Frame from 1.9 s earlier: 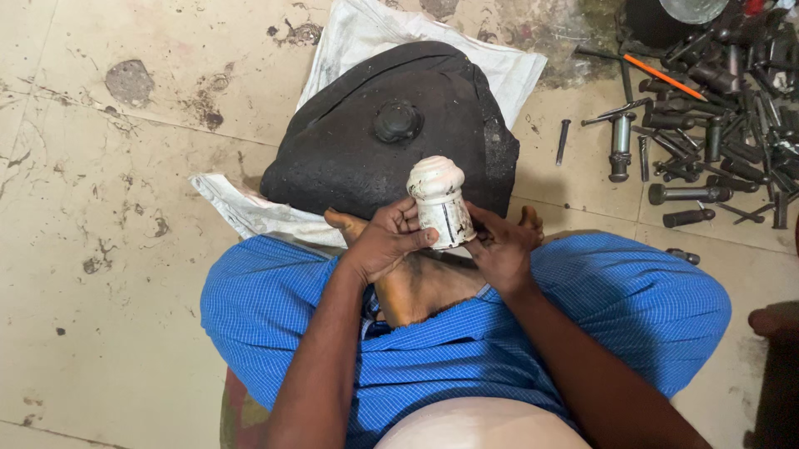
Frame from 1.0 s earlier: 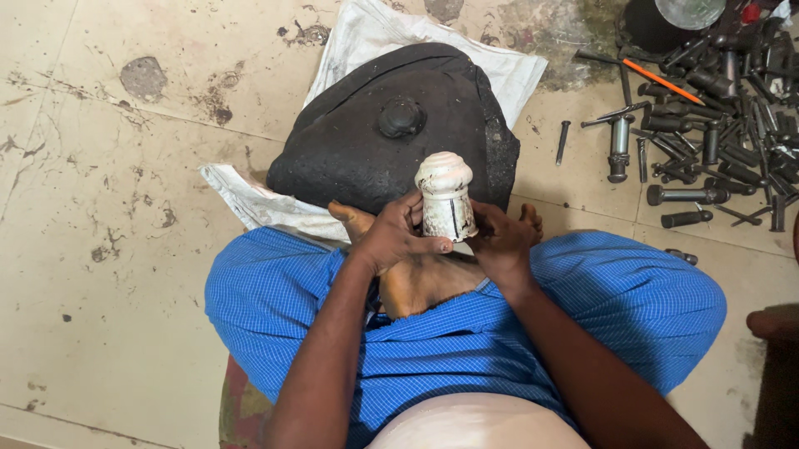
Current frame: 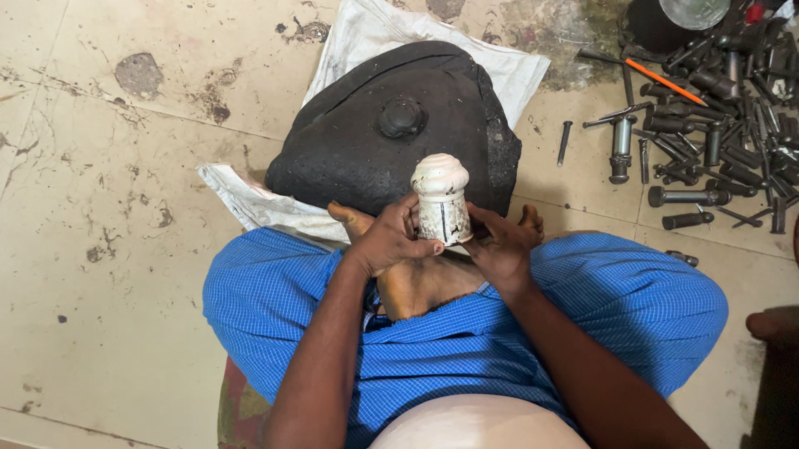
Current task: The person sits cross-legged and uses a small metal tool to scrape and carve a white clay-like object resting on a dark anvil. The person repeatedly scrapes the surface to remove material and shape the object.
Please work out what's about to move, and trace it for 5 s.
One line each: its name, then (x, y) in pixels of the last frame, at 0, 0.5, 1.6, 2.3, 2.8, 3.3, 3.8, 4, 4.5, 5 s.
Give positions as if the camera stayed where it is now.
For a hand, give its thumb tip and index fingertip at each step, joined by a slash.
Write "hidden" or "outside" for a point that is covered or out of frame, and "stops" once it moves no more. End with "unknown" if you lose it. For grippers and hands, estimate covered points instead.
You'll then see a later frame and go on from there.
white domed cylindrical workpiece: (441, 200) (444, 200) (447, 198) (445, 200) (447, 205) (449, 208) (451, 209) (452, 213) (451, 215) (462, 242)
left hand: (441, 248)/(443, 200) (446, 250)/(447, 196) (450, 242)/(447, 194) (446, 244)/(448, 197) (445, 251)/(449, 197) (444, 254)/(451, 197) (447, 255)/(451, 202) (449, 258)/(452, 208) (449, 259)/(452, 206) (457, 292)/(462, 235)
right hand: (454, 234)/(470, 207) (462, 231)/(471, 206) (463, 236)/(471, 204) (461, 237)/(472, 200) (462, 238)/(472, 201) (461, 258)/(470, 210) (640, 243)/(682, 183) (642, 239)/(681, 179) (643, 237)/(679, 178) (650, 236)/(688, 176)

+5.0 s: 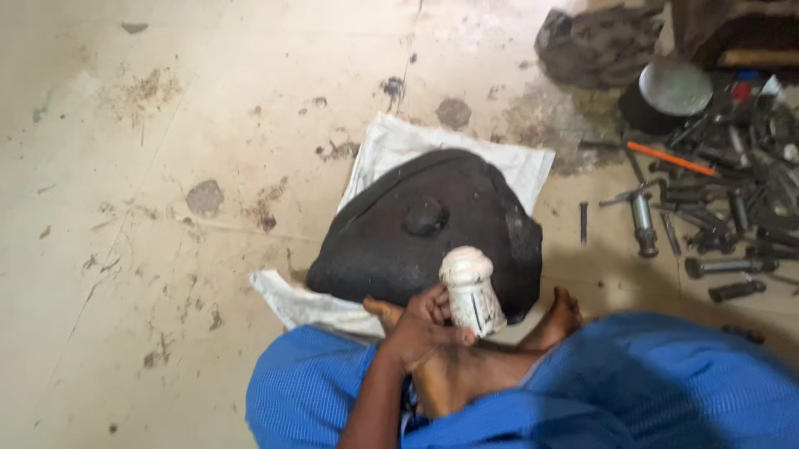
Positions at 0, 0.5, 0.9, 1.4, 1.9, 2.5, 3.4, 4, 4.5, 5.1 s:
white domed cylindrical workpiece: (472, 292) (458, 258) (453, 265) (443, 255) (456, 241) (470, 242) (424, 270) (435, 273) stops
left hand: (472, 339)/(471, 286) (458, 303)/(459, 255) (453, 310)/(454, 260) (456, 294)/(434, 251) (455, 281)/(423, 255) (438, 269)/(438, 254) (402, 277)/(393, 243) (419, 281)/(436, 255) (404, 286)/(407, 242) (416, 288)/(400, 243)
right hand: (635, 266)/(656, 210) (612, 304)/(627, 257) (610, 262)/(618, 216) (464, 291)/(468, 250) (492, 257)/(485, 243) (454, 273)/(501, 230) (439, 321)/(472, 230) (435, 314)/(479, 226) (441, 321)/(459, 242) (444, 334)/(475, 238)

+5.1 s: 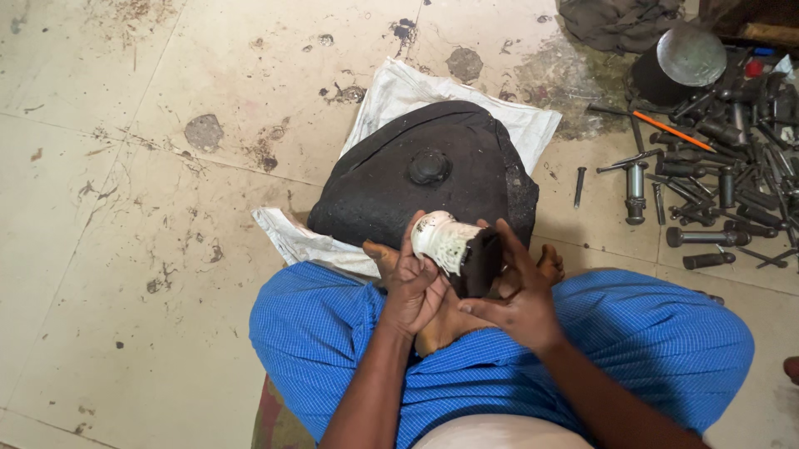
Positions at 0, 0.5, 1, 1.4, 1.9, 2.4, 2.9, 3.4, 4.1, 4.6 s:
white domed cylindrical workpiece: (454, 251) (469, 251) (461, 244) (458, 242) (455, 226) (436, 207) (436, 215) (446, 218) (463, 208) (462, 215)
small dark metal chisel: (579, 187) (579, 187) (579, 187) (579, 187) (579, 187) (579, 187) (579, 187) (567, 181) (509, 180) (517, 178)
left hand: (435, 260)/(422, 215) (452, 272)/(437, 218) (447, 267)/(430, 219) (440, 256)/(423, 207) (448, 243)/(430, 183) (439, 222)/(418, 176) (446, 238)/(418, 198) (450, 245)/(422, 204) (467, 236)/(439, 198) (469, 240)/(443, 202)
right hand: (460, 307)/(502, 217) (471, 299)/(496, 212) (464, 286)/(497, 194) (476, 294)/(495, 210) (477, 258)/(484, 213) (472, 238)/(487, 195) (521, 242)/(530, 222) (559, 186)/(571, 174) (509, 178)/(525, 150) (514, 175)/(533, 146)

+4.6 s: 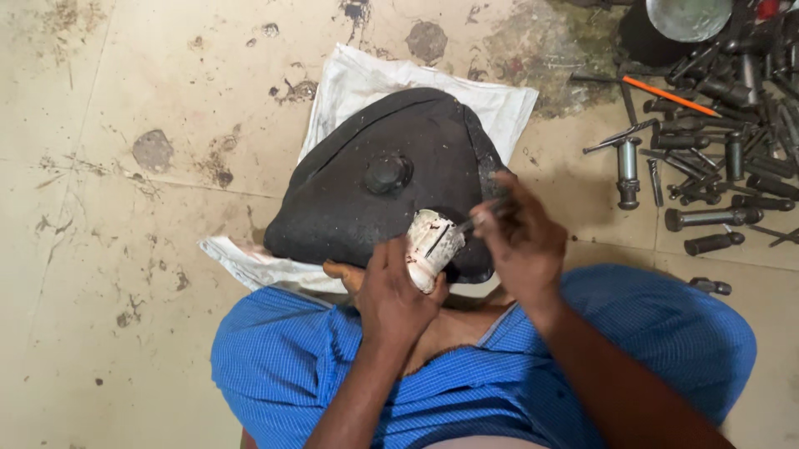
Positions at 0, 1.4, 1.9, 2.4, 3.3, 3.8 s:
small dark metal chisel: (483, 216) (476, 214) (485, 214) (478, 220) (484, 202) (499, 191)
right hand: (485, 202)/(506, 165) (480, 213)/(497, 180) (489, 205)/(510, 177) (473, 215)/(493, 181) (464, 215)/(488, 180) (484, 199)/(515, 166)

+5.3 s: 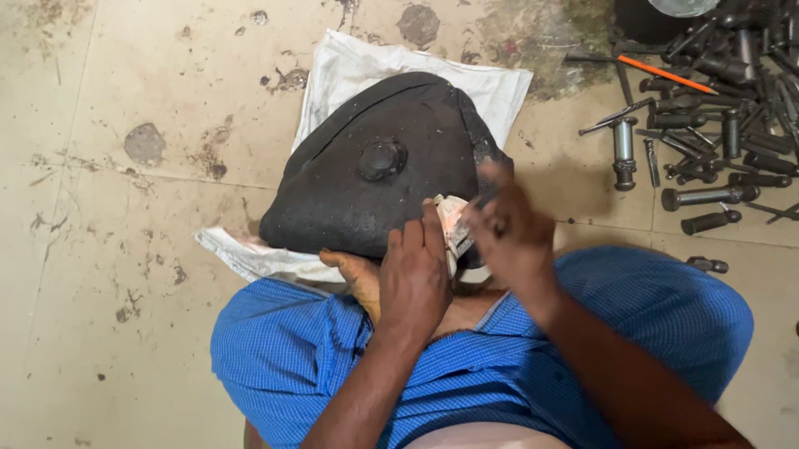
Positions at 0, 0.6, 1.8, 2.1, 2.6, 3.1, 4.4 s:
white domed cylindrical workpiece: (449, 228) (451, 225) (457, 226) (457, 223) (458, 222) (447, 232) (415, 184)
small dark metal chisel: (478, 203) (476, 204) (491, 199) (487, 193) (485, 196) (514, 182) (409, 193)
left hand: (437, 254)/(426, 197) (437, 258)/(430, 199) (440, 247)/(427, 193) (437, 244)/(430, 194) (441, 241)/(432, 188) (428, 265)/(411, 181) (424, 213)/(395, 173)
right hand: (465, 210)/(489, 163) (462, 206)/(485, 155) (480, 194)/(502, 156) (478, 193)/(496, 155) (477, 206)/(488, 179) (495, 186)/(517, 149) (410, 199)/(406, 189)

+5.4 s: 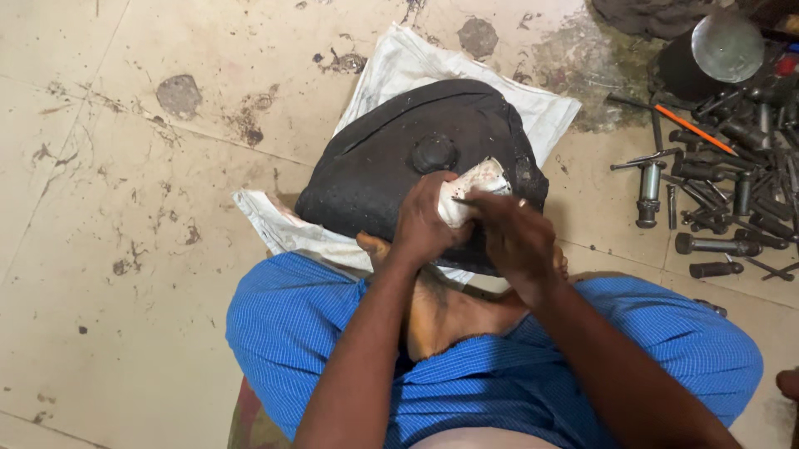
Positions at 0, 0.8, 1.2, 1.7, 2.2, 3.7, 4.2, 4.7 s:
white domed cylindrical workpiece: (469, 193) (472, 220) (475, 224) (474, 222) (472, 228) (475, 222) stops
small dark metal chisel: (472, 203) (478, 180) (482, 184) (503, 178) (509, 185) (484, 184) (486, 184) (494, 185)
left hand: (469, 224)/(453, 178) (452, 246)/(471, 191) (454, 245)/(473, 187) (452, 249)/(469, 194) (454, 248)/(470, 198) (453, 244)/(471, 192) stops
right hand: (483, 207)/(477, 191) (476, 185)/(482, 146) (479, 191)/(485, 151) (484, 200)/(499, 188) (491, 193)/(513, 184) (475, 191)/(475, 161) stops

